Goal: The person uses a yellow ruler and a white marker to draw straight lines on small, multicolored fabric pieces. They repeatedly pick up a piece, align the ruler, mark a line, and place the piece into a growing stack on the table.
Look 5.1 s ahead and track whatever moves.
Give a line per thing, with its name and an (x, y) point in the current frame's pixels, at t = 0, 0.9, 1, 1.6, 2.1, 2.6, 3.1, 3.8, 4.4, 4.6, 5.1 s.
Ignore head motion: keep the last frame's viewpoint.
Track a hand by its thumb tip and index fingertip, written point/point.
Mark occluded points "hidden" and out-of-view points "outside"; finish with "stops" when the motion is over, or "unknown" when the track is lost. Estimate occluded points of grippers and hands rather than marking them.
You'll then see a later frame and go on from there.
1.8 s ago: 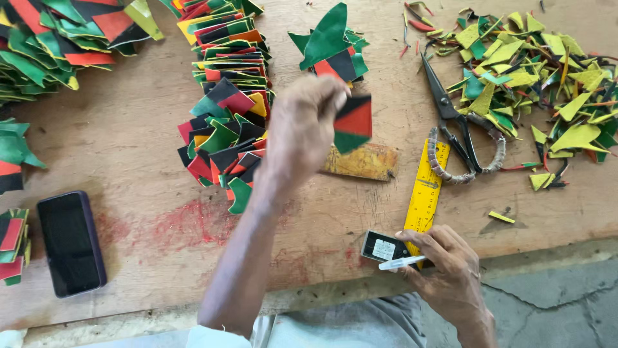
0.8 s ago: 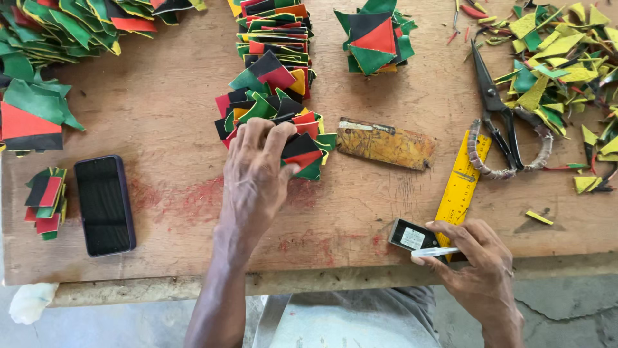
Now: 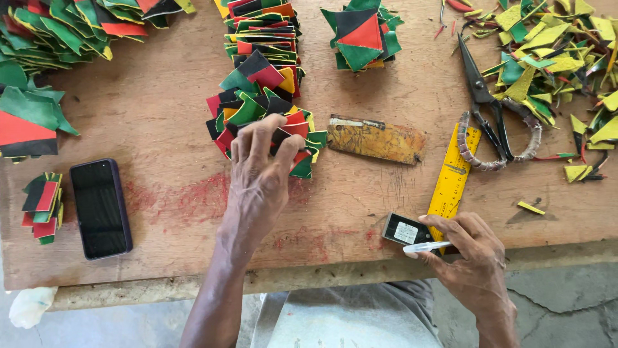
yellow try-square ruler with black handle: (448, 189) (453, 190) (454, 188) (447, 192) (442, 190) (442, 191) (442, 189) (435, 196) (388, 190) (391, 188) (394, 187)
white marker pen: (429, 246) (432, 249) (431, 250) (434, 266) (426, 264) (426, 265) (425, 264) (428, 286) (376, 275) stops
green, red and black fabric piece with curved tip: (299, 158) (381, 162) (379, 163) (380, 167) (382, 167) (383, 166) (386, 152) (408, 153) stops
left hand: (290, 159)/(301, 139) (388, 143)/(390, 129) (380, 137)/(388, 116) (360, 164)/(382, 128) (377, 192)/(389, 156) (386, 197)/(393, 184) (369, 183)/(382, 149) (356, 159)/(366, 123) (375, 168)/(380, 119) (377, 180)/(388, 143) (383, 181)/(394, 148)
right hand: (417, 254)/(424, 216) (426, 257)/(428, 216) (428, 256)/(429, 216) (419, 261)/(427, 226) (413, 260)/(422, 225) (412, 259)/(421, 224) (413, 259)/(421, 223) (408, 273)/(418, 232) (380, 265)/(376, 228) (377, 261)/(377, 224) (375, 261)/(377, 225)

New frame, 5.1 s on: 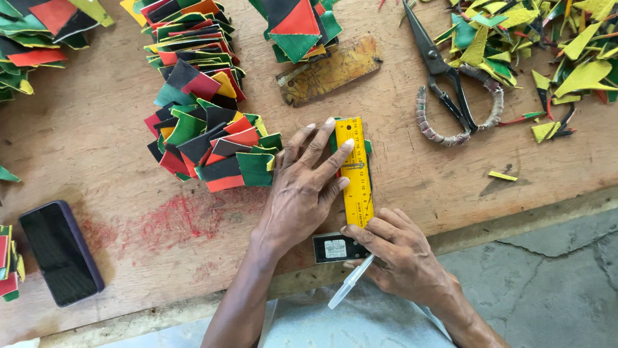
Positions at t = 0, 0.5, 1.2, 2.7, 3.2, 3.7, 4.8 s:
yellow try-square ruler with black handle: (356, 188) (358, 188) (357, 187) (357, 186) (356, 186) (357, 186) (413, 172)
white marker pen: (352, 279) (357, 282) (357, 282) (428, 159) (425, 161) (431, 196) (397, 242)
green, red and black fabric piece with curved tip: (365, 153) (365, 153) (365, 153) (365, 153) (365, 153) (365, 153) (332, 134)
left hand: (345, 184)/(350, 147) (347, 186)/(352, 145) (352, 194)/(349, 145) (350, 189)/(347, 143) (350, 188)/(347, 142) (351, 190)/(347, 143) (321, 120)/(309, 99)
right hand: (349, 267)/(344, 230) (357, 266)/(345, 229) (358, 266)/(347, 230) (387, 149)/(382, 142) (385, 151)/(379, 143) (390, 181)/(386, 172) (399, 243)/(395, 205)

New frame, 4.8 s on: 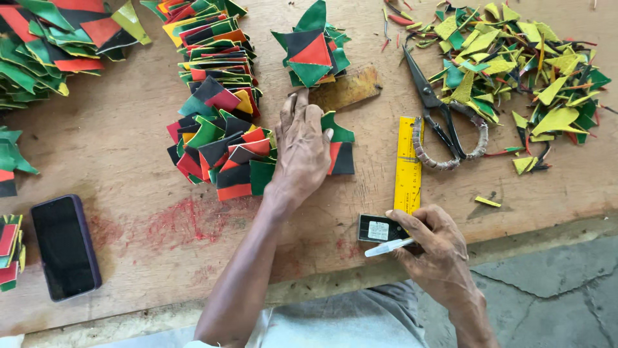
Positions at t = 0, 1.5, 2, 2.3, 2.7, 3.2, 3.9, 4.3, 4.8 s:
rusty yellowish metal plate: (338, 93) (358, 121) stops
green, red and black fabric piece with curved tip: (337, 144) (351, 127) (346, 106) (321, 51) (314, 55) stops
green, black and red fabric piece with yellow tab: (247, 179) (247, 179) (247, 179) (258, 182) (276, 189) (299, 197) (341, 217) (315, 213) (346, 189)
green, black and red fabric piece: hidden hidden hidden hidden hidden hidden (327, 181) (295, 187) (249, 198)
left hand: (327, 132)/(319, 113) (356, 136)/(343, 102) (342, 113)/(345, 90) (319, 47)/(307, 19) (282, 180)/(277, 177) (285, 193)/(276, 181) (323, 210)/(333, 194) (301, 211)/(306, 201) (327, 175)/(336, 162)

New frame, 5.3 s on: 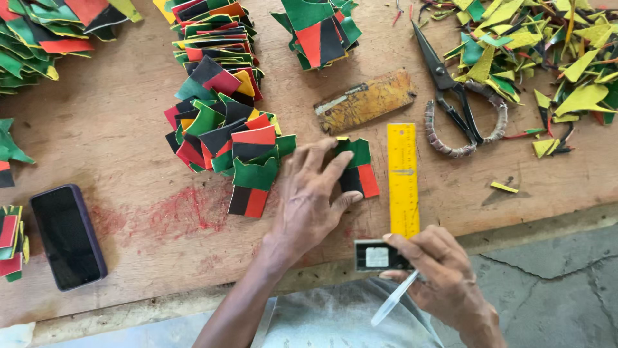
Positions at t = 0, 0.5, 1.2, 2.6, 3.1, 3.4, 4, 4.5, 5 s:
yellow try-square ruler with black handle: (404, 193) (367, 198) (367, 196) (369, 196) (369, 198) (368, 197) (366, 197) (426, 191) (424, 183)
white marker pen: (396, 297) (358, 292) (362, 291) (473, 199) (452, 148) (435, 148) (366, 251) (397, 244) (405, 262)
green, black and red fabric piece with yellow tab: (356, 168) (373, 158) (373, 158) (373, 158) (373, 158) (373, 158) (373, 158) (369, 182) (347, 166)
left hand: (356, 199)/(347, 153) (348, 191)/(357, 148) (348, 190)/(357, 147) (349, 190)/(355, 146) (350, 190)/(354, 145) (349, 190)/(352, 144) (349, 191)/(353, 144) (351, 185)/(395, 124) (356, 190)/(346, 175)
right hand: (380, 274)/(385, 235) (357, 277)/(356, 238) (360, 276)/(356, 237) (433, 193)/(413, 178) (415, 142)/(401, 134) (397, 143)/(389, 132) (377, 255)/(362, 222) (396, 275)/(398, 219) (410, 257)/(404, 219)

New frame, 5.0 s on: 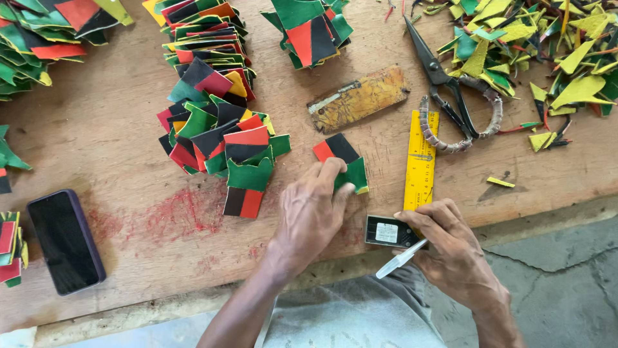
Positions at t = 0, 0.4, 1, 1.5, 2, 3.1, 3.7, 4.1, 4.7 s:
yellow try-square ruler with black handle: (419, 178) (410, 194) (363, 200) (362, 199) (362, 192) stops
white marker pen: (403, 257) (415, 293) (354, 297) (352, 295) (352, 289) (354, 287) (469, 207) (435, 170) (431, 190)
green, black and red fabric piece with yellow tab: (343, 163) (349, 168) (375, 169) stops
left hand: (352, 187)/(342, 172) (357, 201)/(346, 168) (341, 197)/(354, 156) (341, 193)/(351, 149) (341, 189)/(353, 146) (355, 194)/(351, 145) (359, 201)/(349, 148) (361, 212)/(348, 143) (360, 211)/(346, 143)
right hand: (408, 251)/(400, 214) (403, 283)/(397, 237) (361, 278)/(350, 241) (364, 274)/(350, 240) (360, 267)/(350, 232) (366, 265)/(351, 232) (418, 192)/(402, 176) (393, 157)/(390, 147) (390, 172)/(388, 163)

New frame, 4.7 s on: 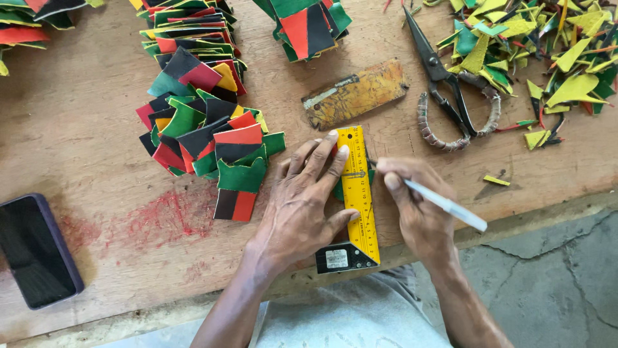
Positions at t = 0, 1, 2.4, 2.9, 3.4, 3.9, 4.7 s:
yellow try-square ruler with black handle: (357, 196) (411, 174) (411, 171) (410, 170) (409, 170) (404, 173) (414, 185)
white marker pen: (430, 196) (402, 264) (403, 266) (403, 264) (401, 261) (420, 269) (415, 296)
green, black and red fabric piece with yellow tab: (369, 174) (353, 175) (357, 106) (353, 96) (298, 9) (298, 26) (298, 26)
green, black and red fabric piece: (238, 190) (238, 190) (238, 190) (238, 190) (238, 190) (238, 198) (312, 196)
left hand: (355, 218)/(341, 147) (349, 173)/(338, 143) (356, 125)/(351, 92) (351, 99)/(359, 81) (295, 41)/outside (251, 201)/(221, 170) (296, 188)/(290, 165)
right hand: (387, 177)/(385, 167) (387, 253)/(392, 210) (387, 248)/(394, 204) (386, 249)/(393, 206) (386, 252)/(393, 208) (403, 236)/(398, 205) (408, 269)/(408, 226)

